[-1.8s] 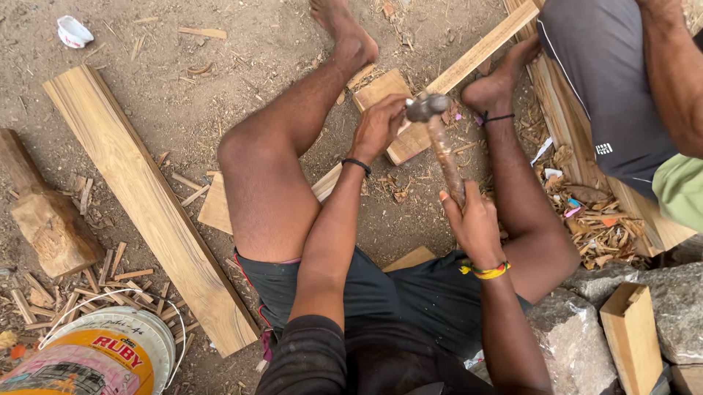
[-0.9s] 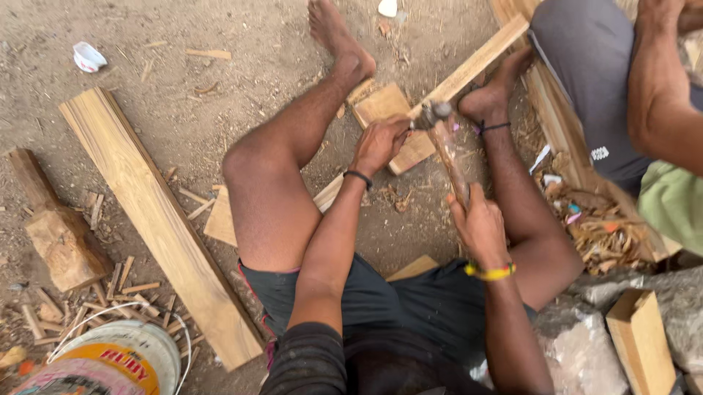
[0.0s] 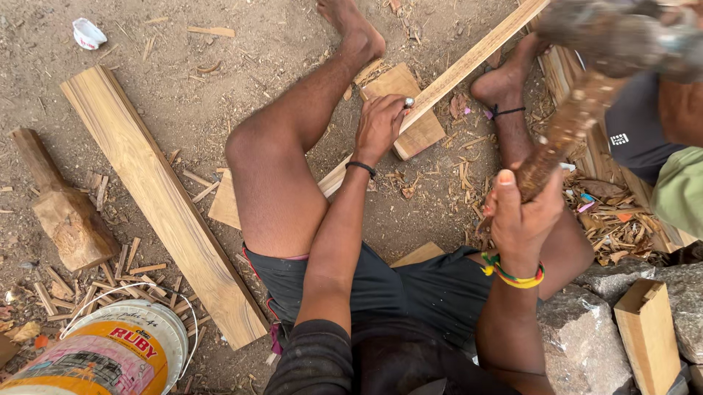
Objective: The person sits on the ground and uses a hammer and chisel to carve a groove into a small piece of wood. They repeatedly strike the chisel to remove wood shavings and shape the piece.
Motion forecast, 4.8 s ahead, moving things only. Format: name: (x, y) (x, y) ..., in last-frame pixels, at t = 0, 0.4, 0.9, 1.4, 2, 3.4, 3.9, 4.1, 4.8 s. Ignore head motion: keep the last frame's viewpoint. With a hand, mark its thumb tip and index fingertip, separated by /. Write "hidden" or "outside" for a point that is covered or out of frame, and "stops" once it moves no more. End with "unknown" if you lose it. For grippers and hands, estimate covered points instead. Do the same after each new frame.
hammer with wooden handle: (569, 126) (452, 150) (633, 164) (463, 151) (555, 140) (447, 153) (600, 139) (436, 151) (614, 144)
metal chisel: (406, 104) (400, 109) (413, 103) (402, 105) (415, 107) (390, 108) (401, 111) (402, 111) (407, 112)
left hand: (404, 112)/(406, 103) (399, 116)/(402, 108) (407, 112)/(412, 103) (403, 114)/(405, 107) (409, 118)/(413, 110) (391, 117)/(394, 110) (398, 119)/(400, 112) stops
right hand: (502, 172)/(516, 171) (448, 188)/(463, 182) (546, 182)/(558, 175) (449, 190)/(461, 189) (501, 184)/(518, 178) (442, 193)/(457, 192) (511, 180)/(533, 168) (441, 186)/(461, 180) (528, 180)/(540, 172)

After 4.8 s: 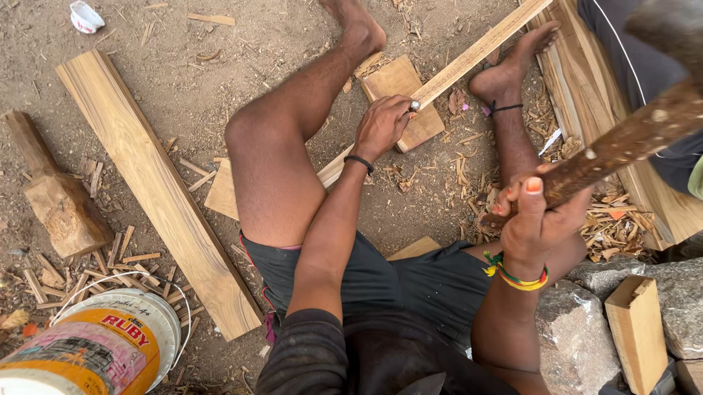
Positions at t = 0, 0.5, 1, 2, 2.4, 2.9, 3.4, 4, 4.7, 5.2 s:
hammer with wooden handle: (621, 146) (462, 147) (634, 176) (625, 158) (447, 143) (584, 147) (451, 146) (587, 152) (481, 144) (573, 144)
metal chisel: (413, 108) (404, 99) (402, 104) (405, 107) (407, 108) (406, 109) (406, 111) (388, 104) (393, 106) (400, 109)
left hand: (408, 116)/(410, 108) (402, 109)/(403, 100) (400, 112)/(402, 103) (401, 114)/(403, 107) (402, 115)/(405, 104) (403, 114)/(405, 107) (402, 118)/(404, 109) (388, 110)/(389, 102) (392, 113)/(394, 106) (395, 117)/(397, 108)
right hand: (534, 178)/(545, 171) (453, 191)/(468, 188) (558, 188)/(562, 183) (537, 187)/(545, 176) (447, 184)/(465, 183) (514, 189)/(521, 182) (451, 180)/(468, 182) (526, 192)/(527, 189) (462, 185)/(467, 190) (509, 181)/(521, 172)

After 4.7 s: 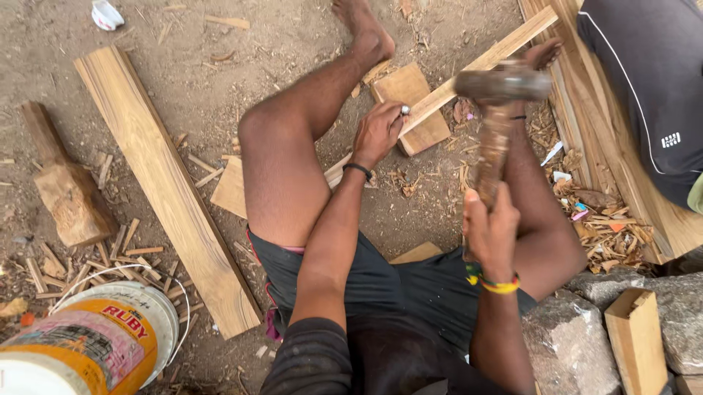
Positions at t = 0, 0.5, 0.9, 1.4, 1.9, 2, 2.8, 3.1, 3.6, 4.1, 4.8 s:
hammer with wooden handle: (492, 151) (585, 154) (466, 160) (650, 206) (452, 176) (452, 191) (441, 206) (441, 195) (441, 195) (441, 195) (432, 205)
metal chisel: (404, 112) (411, 115) (404, 113) (410, 115) (404, 113) (397, 100) hidden hidden (385, 110) (397, 113) (401, 110)
long narrow wooden strip: (433, 103) (433, 103) (433, 103) (433, 103) (433, 103) (433, 103) (451, 107) (445, 97) (445, 88) (456, 95) (447, 98)
short wooden block: (411, 109) (411, 109) (411, 109) (411, 109) (411, 109) (411, 109) (411, 109) (413, 104) (400, 104) (401, 121) (400, 131)
left hand: (403, 119)/(405, 112) (406, 123)/(408, 114) (403, 119)/(408, 109) (407, 122)/(408, 117) (404, 121)/(407, 113) (403, 110)/(403, 102) (405, 144)/(390, 116) (400, 133)/(382, 113) (397, 130)/(379, 107) (407, 131)/(394, 107) (416, 127)/(398, 107)
right hand: (472, 192)/(477, 197) (519, 189)/(532, 180) (461, 198)/(471, 200) (561, 215)/(566, 192) (447, 212)/(454, 214) (441, 214)/(445, 216) (435, 199)/(472, 188) (401, 154)/(441, 120) (391, 150)/(414, 124) (391, 166)/(408, 144) (440, 176)/(459, 177)

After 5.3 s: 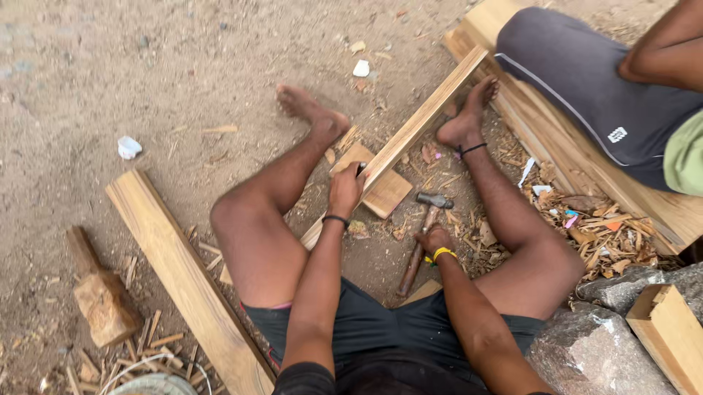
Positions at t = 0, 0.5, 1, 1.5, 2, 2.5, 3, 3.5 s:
hammer with wooden handle: (422, 238) (429, 229) (431, 230) (424, 227) (433, 231) (431, 235) (436, 231) (418, 245)
right hand: (413, 233)/(430, 229) (424, 209)/(419, 214) (421, 206)/(418, 214) (413, 211)/(409, 217) (420, 213)/(419, 220) (418, 220)/(418, 230) (425, 220)/(426, 223) (410, 243)/(411, 241)

